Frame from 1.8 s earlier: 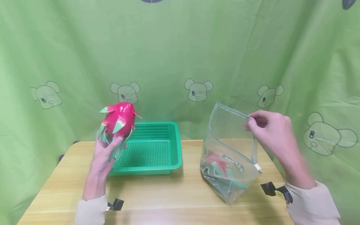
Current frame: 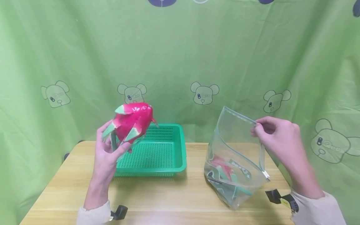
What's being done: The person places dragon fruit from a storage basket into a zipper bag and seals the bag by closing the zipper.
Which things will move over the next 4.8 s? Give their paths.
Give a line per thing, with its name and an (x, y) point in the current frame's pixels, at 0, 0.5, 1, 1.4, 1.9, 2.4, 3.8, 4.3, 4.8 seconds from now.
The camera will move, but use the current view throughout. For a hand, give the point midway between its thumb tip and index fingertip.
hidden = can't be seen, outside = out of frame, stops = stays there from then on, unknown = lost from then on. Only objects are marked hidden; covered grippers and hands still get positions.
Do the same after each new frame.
pink dragon fruit with green scales: (133, 122) (135, 124) (140, 126) (141, 128) (145, 127) (148, 126) (160, 123) (166, 121) (171, 120)
left hand: (131, 132) (132, 133) (136, 135) (135, 135) (139, 133) (141, 131) (151, 128) (158, 125) (164, 123)

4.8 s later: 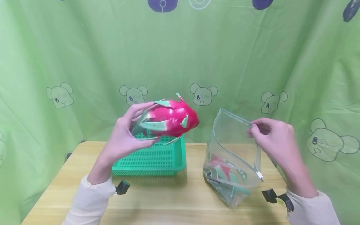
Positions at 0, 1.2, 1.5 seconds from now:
pink dragon fruit with green scales: (171, 119) (185, 116) (189, 117)
left hand: (165, 122) (182, 119) (186, 119)

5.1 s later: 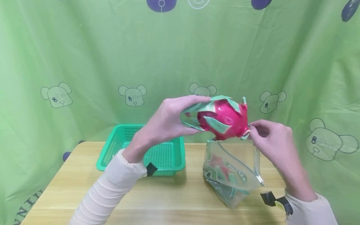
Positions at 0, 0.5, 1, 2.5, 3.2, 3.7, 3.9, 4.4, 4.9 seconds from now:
pink dragon fruit with green scales: (222, 118) (225, 125) (224, 131) (223, 146) (223, 151) (223, 154) (223, 154) (222, 155) (224, 159)
left hand: (215, 118) (221, 123) (222, 129) (227, 143) (229, 148) (230, 153) stops

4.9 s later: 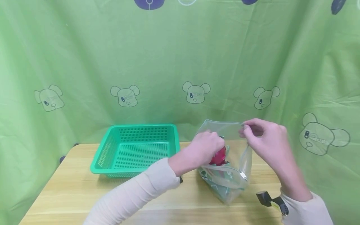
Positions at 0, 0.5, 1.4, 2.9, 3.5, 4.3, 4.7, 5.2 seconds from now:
pink dragon fruit with green scales: (217, 157) (219, 161) (219, 168) (215, 170) (215, 170) (217, 167) (217, 167) (214, 165)
clear plastic zipper bag: (226, 164) (226, 164) (225, 164) (221, 163) (223, 162) (222, 160) (219, 160) (212, 156)
left hand: (223, 151) (229, 154) (231, 164) (225, 136) (221, 134) (220, 120) (219, 118) (214, 114)
right hand: (250, 126) (250, 126) (252, 125) (249, 126) (249, 126) (246, 134) (244, 142) (236, 152)

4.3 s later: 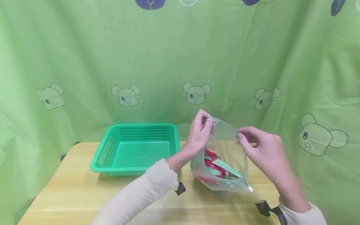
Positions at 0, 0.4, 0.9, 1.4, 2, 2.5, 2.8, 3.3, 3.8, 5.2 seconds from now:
pink dragon fruit with green scales: (217, 167) (216, 166) (213, 164) (209, 163) (208, 162) (215, 159) (215, 158) (209, 163) (208, 160) (212, 164)
clear plastic zipper bag: (221, 159) (218, 160) (212, 156) (211, 152) (210, 150) (215, 146) (216, 146) (211, 151) (213, 148) (214, 153)
left hand: (220, 120) (219, 118) (213, 114) (208, 111) (203, 111) (212, 115) (207, 122) (206, 120) (205, 118) (206, 141)
right hand: (245, 134) (243, 142) (236, 152) (236, 159) (244, 156) (255, 142) (256, 138) (240, 152) (241, 150) (249, 146)

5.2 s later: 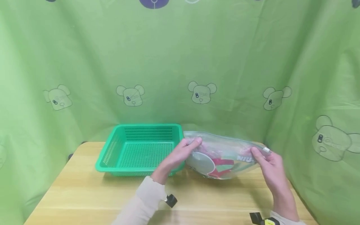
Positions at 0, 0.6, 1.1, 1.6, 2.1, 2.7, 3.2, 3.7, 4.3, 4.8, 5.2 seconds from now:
pink dragon fruit with green scales: (218, 167) (218, 176) (217, 177) (216, 169) (215, 162) (213, 157) stops
clear plastic zipper bag: (220, 156) (220, 172) (216, 173) (213, 165) (210, 159) (208, 154) (210, 153) (211, 154) (211, 154) (211, 155) (213, 161)
pink dragon fruit with green scales: hidden (197, 158) (196, 159) (196, 151) (195, 144) (194, 140) (195, 141) stops
left hand: (211, 143) (215, 162) (213, 169) (209, 163) (208, 155) (206, 151) (213, 154) (214, 158) (203, 159) (202, 167) (204, 181)
right hand: (257, 149) (259, 171) (253, 181) (245, 177) (239, 168) (237, 161) (242, 162) (245, 163) (249, 165) (253, 172) (254, 179)

